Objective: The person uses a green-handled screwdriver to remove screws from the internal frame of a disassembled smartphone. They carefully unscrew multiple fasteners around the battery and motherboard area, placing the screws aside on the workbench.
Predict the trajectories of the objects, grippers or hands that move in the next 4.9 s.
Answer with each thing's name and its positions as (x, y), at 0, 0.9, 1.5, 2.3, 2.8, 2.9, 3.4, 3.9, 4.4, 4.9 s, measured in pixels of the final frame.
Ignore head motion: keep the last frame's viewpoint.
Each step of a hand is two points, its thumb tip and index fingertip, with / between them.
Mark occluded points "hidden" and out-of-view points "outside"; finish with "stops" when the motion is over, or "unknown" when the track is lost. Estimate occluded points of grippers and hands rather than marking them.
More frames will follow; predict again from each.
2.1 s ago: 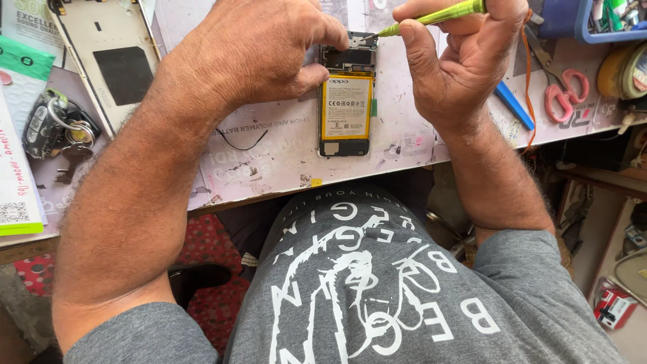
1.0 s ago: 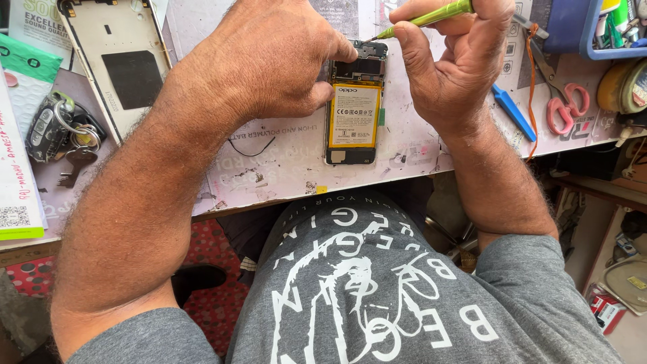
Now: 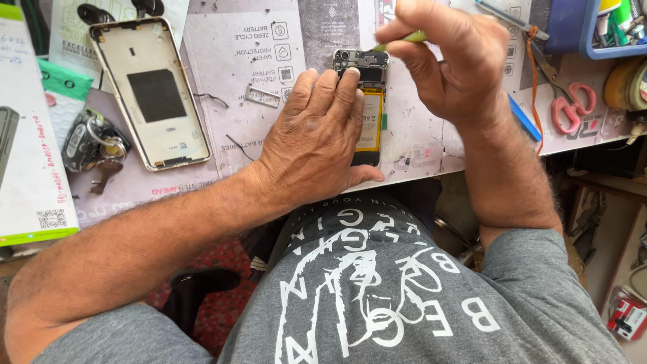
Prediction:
green-handled screwdriver: (402, 40) (396, 36) (398, 37) (402, 32) (404, 34) (403, 35) (398, 37) (402, 36) outside outside
left hand: (381, 182)/(350, 85) (379, 183)/(349, 94) (379, 185)/(349, 98) (373, 179)/(352, 95) (371, 178)/(352, 95) (369, 178)/(350, 98) (371, 178)/(353, 94) (370, 177)/(353, 92) (370, 206)/(340, 190) (350, 99)/(344, 89)
right hand: (390, 47)/(406, 8) (385, 43)/outside (399, 34)/(404, 0) (385, 36)/outside (387, 30)/outside (389, 31)/outside (385, 42)/outside (390, 33)/outside outside outside

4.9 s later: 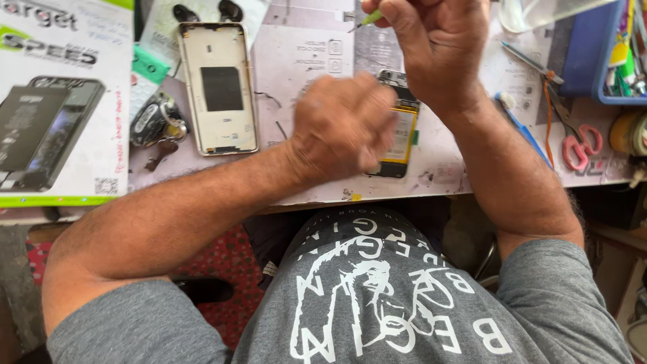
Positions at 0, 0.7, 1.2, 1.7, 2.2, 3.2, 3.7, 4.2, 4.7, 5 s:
green-handled screwdriver: (380, 14) (465, 57) (468, 68) (465, 67) (460, 76) (439, 50) (434, 52) (421, 62) (420, 58) (423, 52)
left hand: (390, 111)/(387, 102) (391, 92)/(384, 78) (389, 91)/(381, 88) (391, 91)/(380, 90) (385, 91)/(375, 90) (386, 136)/(375, 86) (387, 137)/(375, 87) (389, 144)/(374, 112) (389, 150)/(374, 115) (388, 150)/(371, 119)
right hand: (389, 2)/outside (453, 59)/(499, 17) (457, 72)/(519, 23) (452, 73)/(514, 25) (441, 80)/(497, 41) (421, 56)/(463, 15) (417, 59)/(458, 13) (396, 73)/(427, 29) (407, 57)/(425, 20) (414, 49)/(428, 14)

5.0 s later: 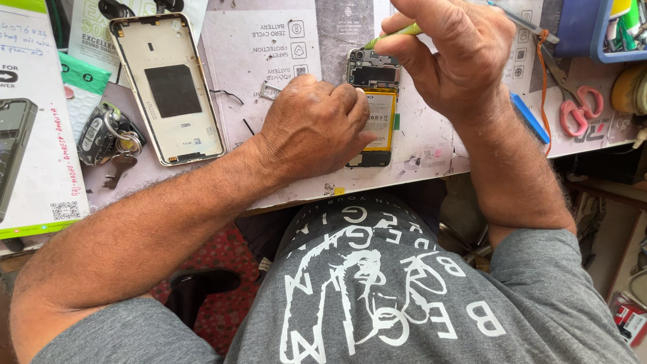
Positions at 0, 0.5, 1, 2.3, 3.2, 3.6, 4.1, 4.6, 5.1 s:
green-handled screwdriver: (396, 35) (398, 35) (388, 39) (397, 29) (393, 43) (387, 42) (391, 39) (389, 39) (326, 11)
left hand: (373, 142)/(352, 109) (373, 142)/(354, 111) (372, 142)/(353, 110) (376, 139)/(353, 112) (378, 145)/(356, 114) (372, 141)/(348, 114) (370, 141)/(348, 113) (370, 143)/(343, 111) (366, 145)/(354, 138)
right hand: (387, 31)/outside (379, 41)/outside (387, 46)/(388, 3) (389, 30)/outside (382, 42)/outside (387, 42)/(388, 2) (368, 37)/outside (362, 37)/outside (313, 14)/outside

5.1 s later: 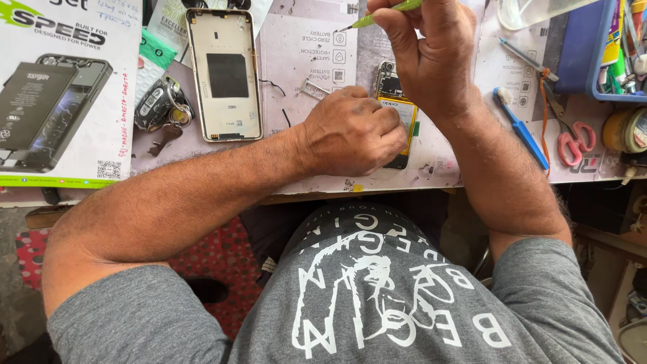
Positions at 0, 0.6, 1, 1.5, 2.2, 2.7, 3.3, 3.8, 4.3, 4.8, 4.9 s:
green-handled screwdriver: (389, 13) (431, 10) (461, 47) (463, 54) (478, 56) (481, 77) (485, 76) (482, 79) (472, 57) (459, 49) (459, 49)
left hand: (399, 142)/(389, 134) (397, 90)/(385, 84) (413, 71)/(407, 47) (407, 80)/(399, 76) (401, 84)/(394, 88) (395, 89)/(383, 103) (395, 97)/(393, 100) (392, 92)/(389, 101) (400, 119)/(386, 113) (397, 127)/(382, 118) (397, 127)/(381, 120)
right hand: (378, 15)/outside outside (490, 31)/(484, 16) (487, 45)/(487, 27) (506, 48)/(519, 19) (485, 81)/(524, 46) (480, 78)/(528, 48) (478, 83)/(525, 54) (468, 58)/(507, 23) (458, 35)/(483, 18) (458, 32)/(485, 10)

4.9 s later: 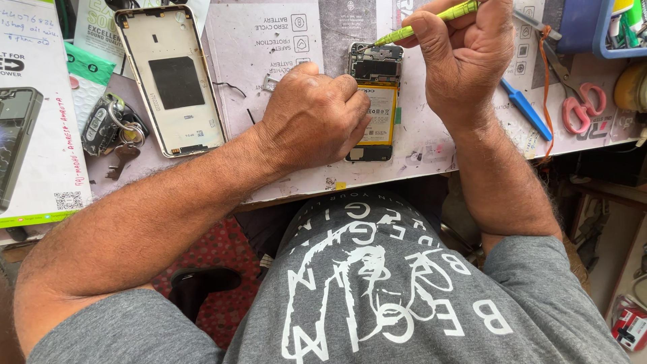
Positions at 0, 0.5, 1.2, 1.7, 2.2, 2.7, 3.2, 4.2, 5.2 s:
green-handled screwdriver: (421, 27) (420, 26) (422, 23) (420, 23) (421, 24) (414, 35) (393, 40) hidden (393, 40)
right hand: (417, 8)/outside (419, 18)/outside (423, 15)/outside (421, 17)/outside (419, 16)/outside (405, 35)/outside (377, 54)/(388, 9) (396, 44)/outside (387, 41)/outside

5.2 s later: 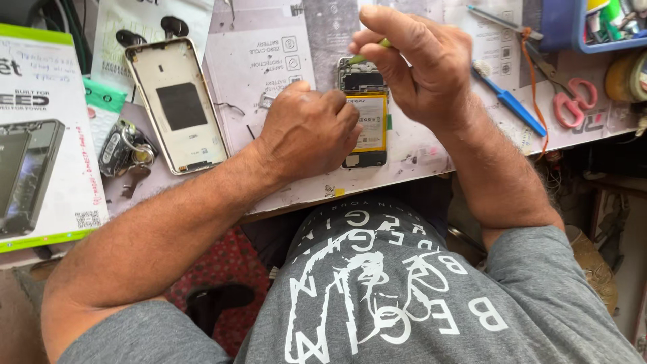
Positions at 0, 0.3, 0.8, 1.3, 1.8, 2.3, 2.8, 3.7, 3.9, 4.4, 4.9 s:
green-handled screwdriver: (370, 52) (369, 47) (366, 46) (366, 42) (347, 35) (269, 45) (276, 40) (423, 55) (426, 57) (416, 64) (412, 70)
left hand: (358, 120)/(337, 126) (359, 120)/(337, 124) (355, 122)/(335, 123) (357, 120)/(338, 120) (352, 122)/(338, 125) (363, 171)/(348, 168) (365, 164)/(351, 162) (345, 92)/(346, 83) (347, 91)/(344, 89) (345, 90)/(336, 98) (345, 89)/(334, 99)
right hand: (365, 53)/(368, 16) (358, 46)/(361, 3) (359, 46)/(358, 26) (344, 43)/(355, 15) (344, 41)/outside (266, 47)/(256, 0) (267, 41)/outside (422, 56)/(454, 6) (426, 60)/(460, 8) (416, 67)/(450, 7) (408, 75)/(442, 25)

